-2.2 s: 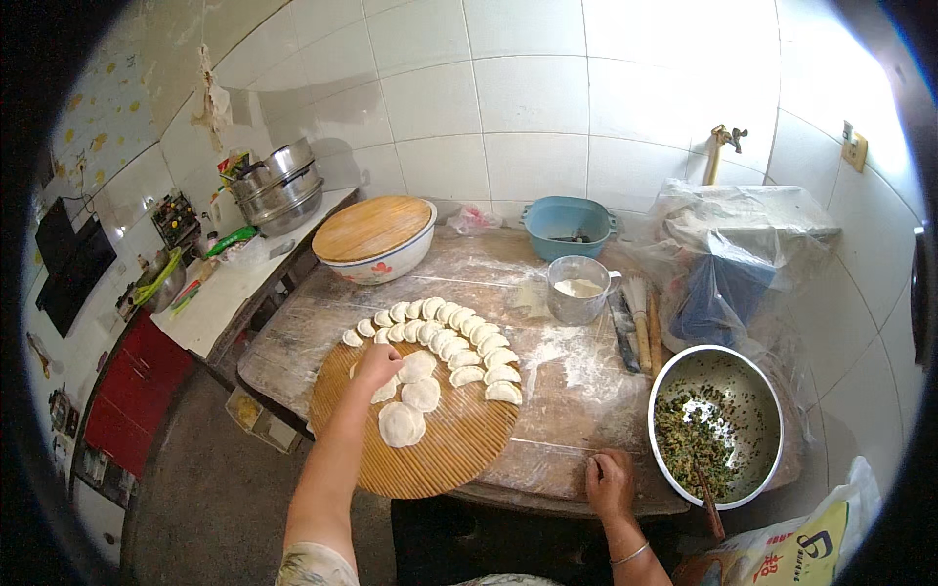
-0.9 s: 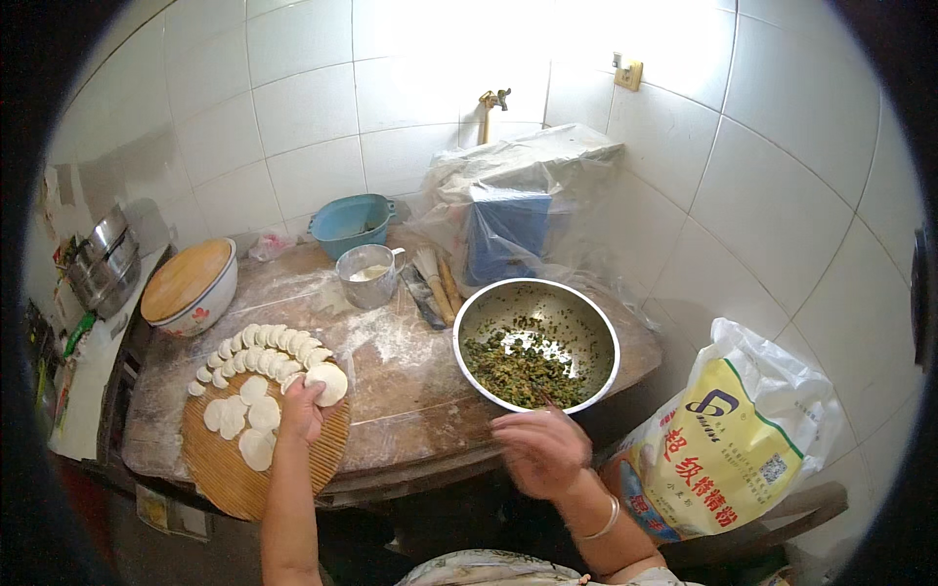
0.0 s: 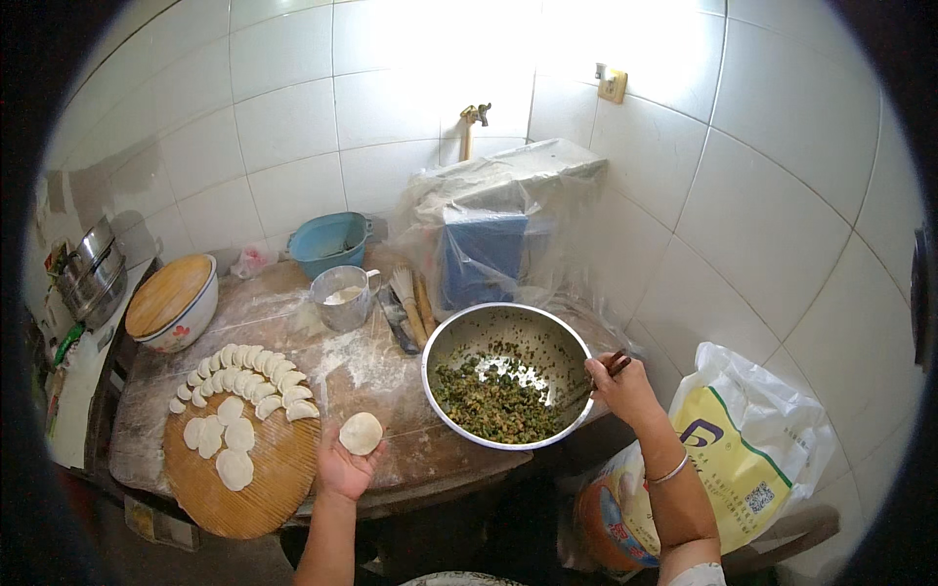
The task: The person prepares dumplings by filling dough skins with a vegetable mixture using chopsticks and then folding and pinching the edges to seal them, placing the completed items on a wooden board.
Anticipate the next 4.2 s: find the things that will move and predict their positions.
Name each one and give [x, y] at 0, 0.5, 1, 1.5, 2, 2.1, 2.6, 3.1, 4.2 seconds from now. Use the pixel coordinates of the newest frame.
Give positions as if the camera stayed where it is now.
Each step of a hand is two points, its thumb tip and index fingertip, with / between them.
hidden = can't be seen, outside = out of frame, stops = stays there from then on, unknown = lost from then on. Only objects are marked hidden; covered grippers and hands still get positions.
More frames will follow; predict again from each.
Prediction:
round dough wrapper (dumpling): [361, 432] [373, 448] [380, 444] [406, 421] [447, 399] [439, 399] [451, 403] [428, 402] [442, 413]
pair of dark wooden chopsticks: [594, 381] [540, 368] [546, 387] [557, 380] [534, 424] [534, 422] [540, 415] [572, 411] [538, 419]
left hand: [332, 424]/[358, 415] [348, 438]/[374, 433] [359, 435]/[384, 427] [381, 409]/[407, 400] [402, 379]/[454, 375] [390, 383]/[442, 376] [394, 385]/[457, 379] [381, 386]/[432, 381] [390, 394]/[449, 390]
right hand: [589, 364]/[592, 373] [543, 347]/[535, 360] [545, 370]/[536, 380] [584, 360]/[564, 371] [552, 422]/[537, 421] [558, 419]/[542, 420] [592, 404]/[569, 407] [595, 396]/[578, 402] [591, 403]/[570, 408]

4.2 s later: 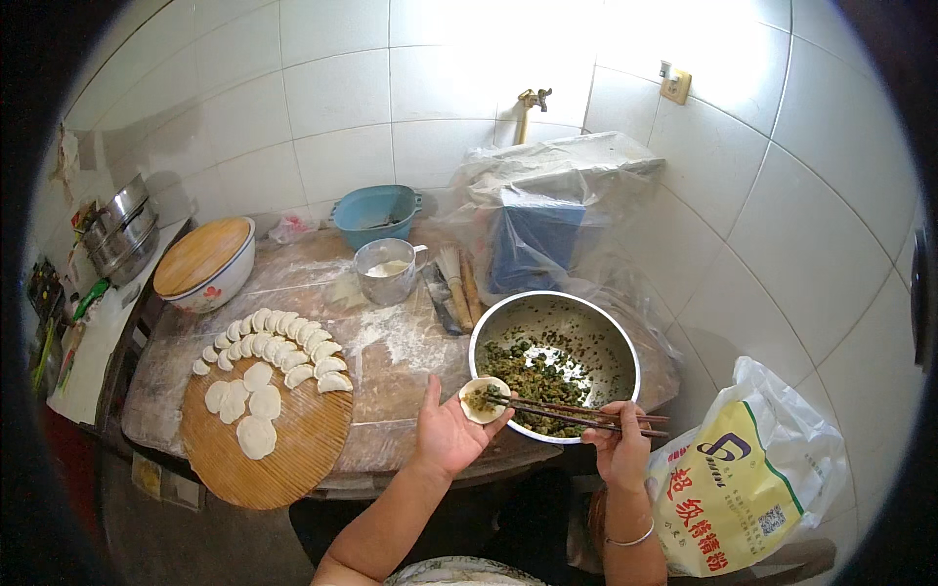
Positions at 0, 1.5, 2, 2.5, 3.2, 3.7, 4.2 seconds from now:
round dough wrapper (dumpling): [484, 400] [482, 401] [462, 407] [470, 411] [457, 435] [449, 445] [451, 448]
pair of dark wooden chopsticks: [576, 415] [570, 410] [567, 396] [575, 426] [587, 433] stops
left hand: [432, 375]/[493, 377] [426, 377]/[488, 379] [414, 383]/[463, 384] [427, 390]/[475, 391] [463, 455]/[465, 422] [450, 460]/[452, 429] [453, 460]/[456, 433]
right hand: [632, 405]/[612, 407] [625, 402]/[604, 405] [560, 389]/[562, 391] [596, 426]/[602, 410] [473, 442]/[466, 431] [480, 452]/[480, 440] [482, 453]/[483, 438]

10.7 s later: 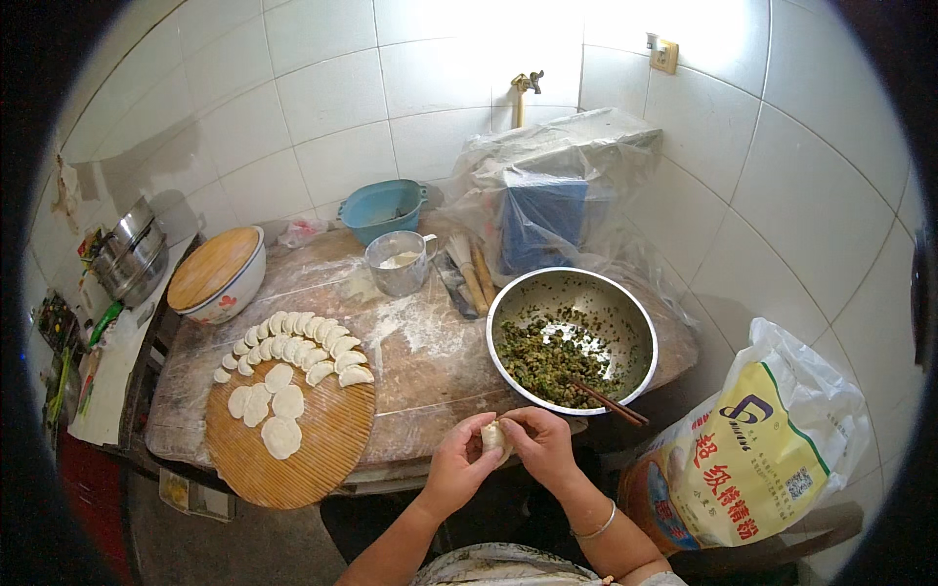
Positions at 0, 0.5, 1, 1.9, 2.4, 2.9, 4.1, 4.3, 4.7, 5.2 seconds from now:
round dough wrapper (dumpling): [495, 439] [494, 444] [498, 447] [487, 442] [483, 443] [483, 446] [470, 443] [464, 441] [425, 436] [358, 393]
left hand: [500, 452]/[492, 415] [503, 459]/[498, 421] [504, 457]/[498, 422] [495, 453]/[491, 421] [494, 452]/[491, 426] [496, 451]/[493, 431] [482, 439]/[486, 425] [420, 404]/[473, 406] [373, 415]/[420, 413] [323, 389]/[348, 392]
right hand: [507, 423]/[505, 420] [506, 423]/[507, 418] [507, 423]/[508, 419] [505, 430]/[504, 426] [504, 431]/[505, 428] [505, 433]/[504, 429] [495, 438]/[494, 431] [497, 434]/[487, 413] [443, 442]/[438, 420] [375, 400]/[377, 384]

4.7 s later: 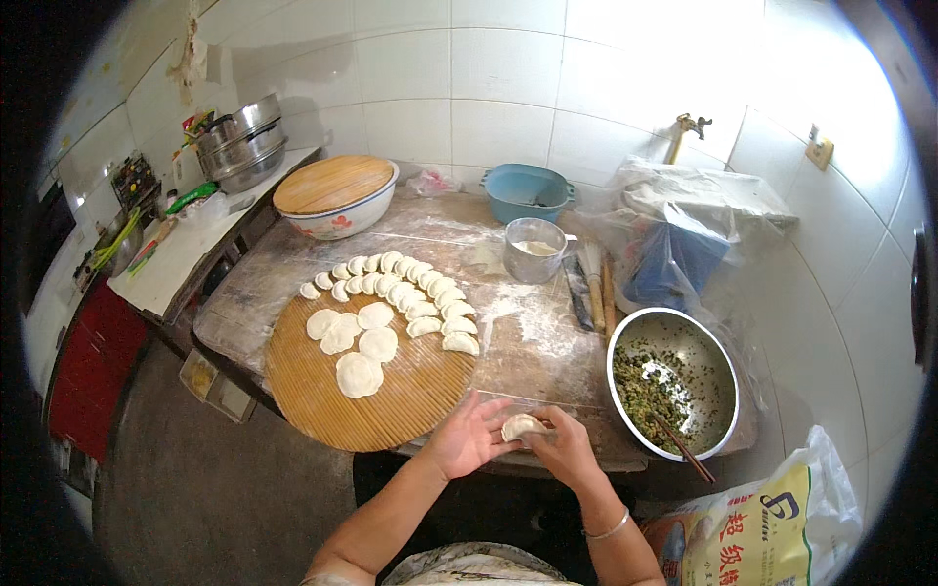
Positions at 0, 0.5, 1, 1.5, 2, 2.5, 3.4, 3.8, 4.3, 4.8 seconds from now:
round dough wrapper (dumpling): [522, 426] [458, 361] stops
pair of dark wooden chopsticks: [682, 445] [682, 445] [682, 445] [682, 445] [682, 445] [682, 445] [711, 410] [688, 364] [672, 369] [666, 368]
round dough wrapper (dumpling): [340, 333] [340, 333] [340, 333] [341, 325] [380, 328] [486, 322] [528, 376] [564, 396] [552, 398] [546, 397]
left hand: [473, 388]/[514, 402] [421, 344]/[440, 354] [413, 353]/[417, 345] [365, 338]/[358, 340] [383, 338]/[379, 322] [477, 331]/[477, 324] [510, 370]/[523, 362] [545, 396]/[553, 379] [537, 394]/[545, 386] [526, 389]/[538, 382]
right hand: [527, 437]/[531, 414] [467, 372]/[475, 358] [485, 380]/[492, 368] [515, 400]/[515, 393] [512, 399]/[514, 390] [731, 392]/[732, 383] [712, 400]/[702, 399] [700, 355]/[693, 362] [677, 360]/[673, 363] [674, 361]/[666, 364]

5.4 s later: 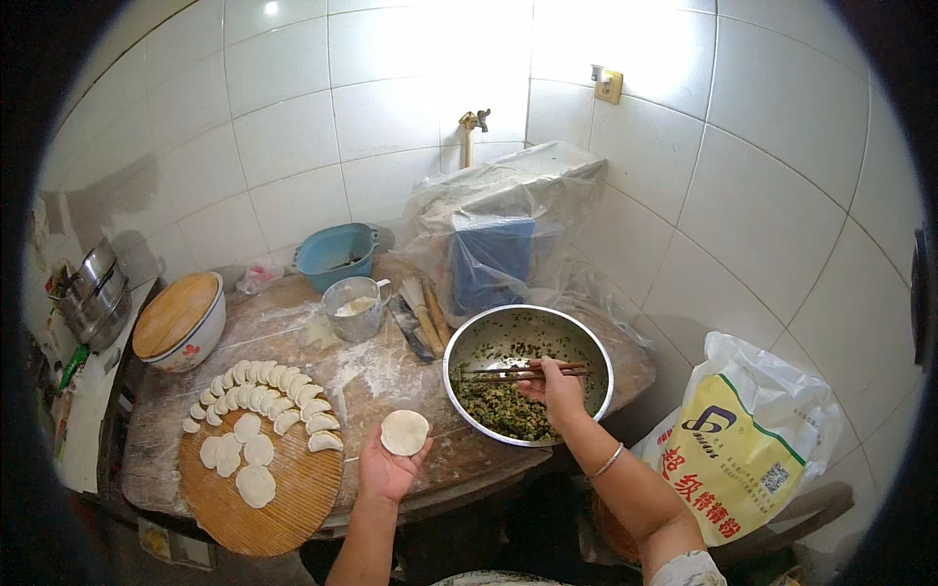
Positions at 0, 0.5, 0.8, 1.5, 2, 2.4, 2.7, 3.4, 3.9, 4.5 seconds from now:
pair of dark wooden chopsticks: [525, 372] [547, 404] [512, 440] [540, 395] [513, 375] [543, 401] [548, 439] [545, 422] stops
round dough wrapper (dumpling): [405, 432] [455, 390] [468, 391] [419, 396] [410, 408] [440, 404] [456, 409] [462, 419] [459, 425] [458, 427]
left hand: [374, 421]/[402, 413] [422, 370]/[455, 364] [427, 369]/[471, 366] [374, 385]/[413, 376] [368, 397]/[403, 388] [399, 389]/[439, 384] [412, 389]/[461, 386] [413, 396]/[469, 396] [409, 401]/[467, 403] [405, 404]/[465, 404]
right hand: [546, 358]/[532, 364] [580, 407]/[564, 404] [529, 474]/[526, 459] [561, 386]/[546, 388] [522, 361]/[512, 368] [583, 397]/[563, 398] [572, 444]/[559, 437] [596, 403]/[579, 410] stops

